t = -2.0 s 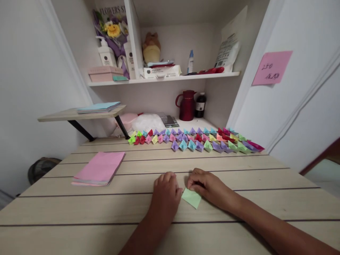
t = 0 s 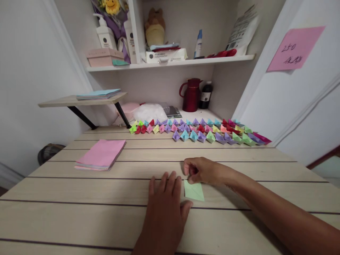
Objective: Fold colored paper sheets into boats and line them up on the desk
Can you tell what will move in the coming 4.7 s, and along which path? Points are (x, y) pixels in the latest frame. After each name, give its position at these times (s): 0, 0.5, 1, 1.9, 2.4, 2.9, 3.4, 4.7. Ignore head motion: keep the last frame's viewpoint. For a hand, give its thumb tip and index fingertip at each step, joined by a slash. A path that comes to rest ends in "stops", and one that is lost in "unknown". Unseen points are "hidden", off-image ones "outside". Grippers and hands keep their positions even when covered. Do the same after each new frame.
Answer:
light green folded paper: (194, 191) (195, 193) (213, 254) (181, 153) (188, 155) (188, 163) (184, 171) (185, 172)
left hand: (190, 201)/(183, 179) (202, 223)/(192, 190) outside/(203, 249) (182, 158)/(181, 158) (189, 161)/(183, 157) (186, 160)/(186, 166) (182, 163)/(179, 172) (180, 184)/(186, 175)
right hand: (192, 184)/(188, 177) (190, 175)/(191, 177) (188, 169)/(189, 171) (191, 164)/(179, 150) (190, 155)/(190, 158) (190, 162)/(189, 165) (188, 169)/(185, 170) (191, 183)/(184, 172)

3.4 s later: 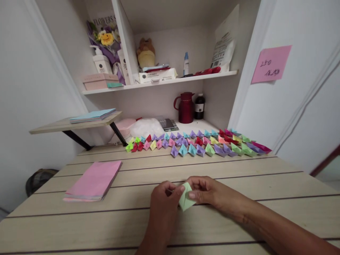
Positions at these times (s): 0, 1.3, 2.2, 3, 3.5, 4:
light green folded paper: (186, 197) (188, 196) (180, 193) stops
left hand: (183, 187)/(181, 198) (184, 212)/(189, 201) (180, 202)/(180, 190) (173, 195)/(177, 200) (173, 195)/(172, 197) (173, 196)/(180, 186)
right hand: (189, 197)/(187, 197) (196, 211)/(186, 197) (184, 197)/(179, 189) (185, 188)/(186, 192) (180, 188)/(184, 188) (179, 187)/(188, 188)

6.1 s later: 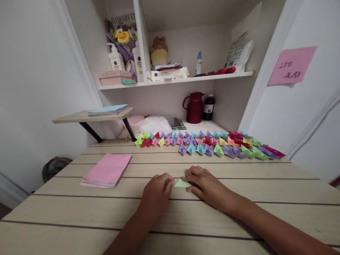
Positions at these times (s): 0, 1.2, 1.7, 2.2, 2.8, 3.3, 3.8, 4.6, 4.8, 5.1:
light green folded paper: (182, 184) (190, 170) (188, 179) (191, 181) (192, 181) (193, 182) (190, 187) (185, 178) (186, 179) (186, 180)
left hand: (172, 182)/(175, 186) (185, 170)/(185, 171) (185, 175)/(184, 185) (189, 176)/(189, 187) (189, 177)/(189, 189) (190, 177)/(195, 182) (188, 176)/(194, 177) (182, 172)/(183, 169) (185, 172)/(185, 169) (183, 174)/(182, 168)
right hand: (188, 189)/(182, 183) (183, 175)/(187, 187) (192, 170)/(189, 174) (193, 177)/(184, 177) (198, 182)/(187, 176) (195, 180)/(192, 179) (196, 183)/(190, 187) (193, 173)/(190, 190) (190, 180)/(186, 193) (186, 185)/(188, 195)

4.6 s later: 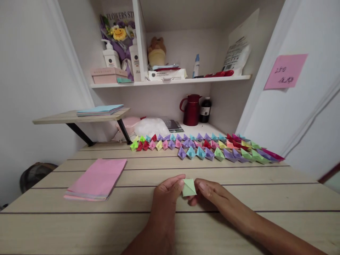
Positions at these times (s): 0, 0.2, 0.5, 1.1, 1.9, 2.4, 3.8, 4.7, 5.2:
light green folded paper: (189, 187) (190, 188) (189, 190) (196, 192) (193, 194) (192, 190) (191, 192) (193, 197) (192, 197)
left hand: (185, 181)/(185, 177) (188, 181)/(188, 177) (186, 182)/(183, 175) (196, 189)/(193, 174) (191, 193)/(190, 201) (193, 189)/(192, 196) (185, 191)/(190, 193) (186, 196)/(191, 199) (182, 194)/(187, 193)
right hand: (199, 182)/(195, 202) (195, 190)/(191, 205) (191, 196)/(192, 207) (201, 189)/(205, 211) (195, 196)/(200, 199) (195, 191)/(197, 197) (195, 191)/(194, 193) (195, 193)/(194, 199) (196, 192)/(196, 197)

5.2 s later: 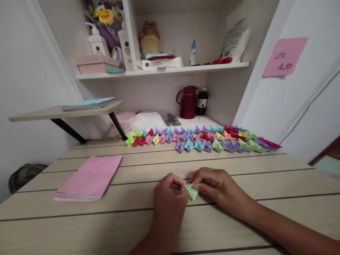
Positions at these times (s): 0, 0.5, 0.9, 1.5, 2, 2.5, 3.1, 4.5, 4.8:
left hand: (181, 188)/(186, 188) (182, 192)/(189, 190) (180, 189)/(185, 187) (175, 191)/(183, 187) (180, 191)/(186, 183) (180, 191)/(190, 187) (184, 191)/(189, 186) (180, 190)/(186, 189) (179, 188)/(184, 187)
right hand: (195, 185)/(196, 191) (194, 185)/(194, 190) (196, 184)/(196, 189) (196, 185)/(197, 191) (197, 184)/(197, 188) (197, 184)/(196, 187) (195, 184)/(195, 187) (198, 189)/(195, 185) (197, 187)/(195, 184)

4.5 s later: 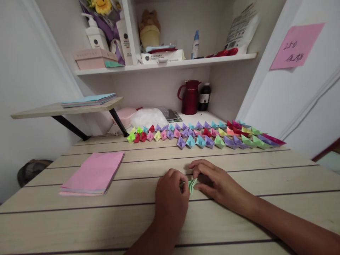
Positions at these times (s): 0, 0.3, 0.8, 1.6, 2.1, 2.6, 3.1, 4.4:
light green folded paper: (192, 186) (191, 184) (189, 185) (189, 187) (191, 179) (191, 185) stops
right hand: (198, 184)/(196, 181) (198, 183)/(195, 180) (197, 184)/(195, 185) (191, 179)/(191, 186) (200, 182)/(191, 175) (200, 184)/(192, 180) (197, 182)/(186, 181) (195, 181)/(192, 184)

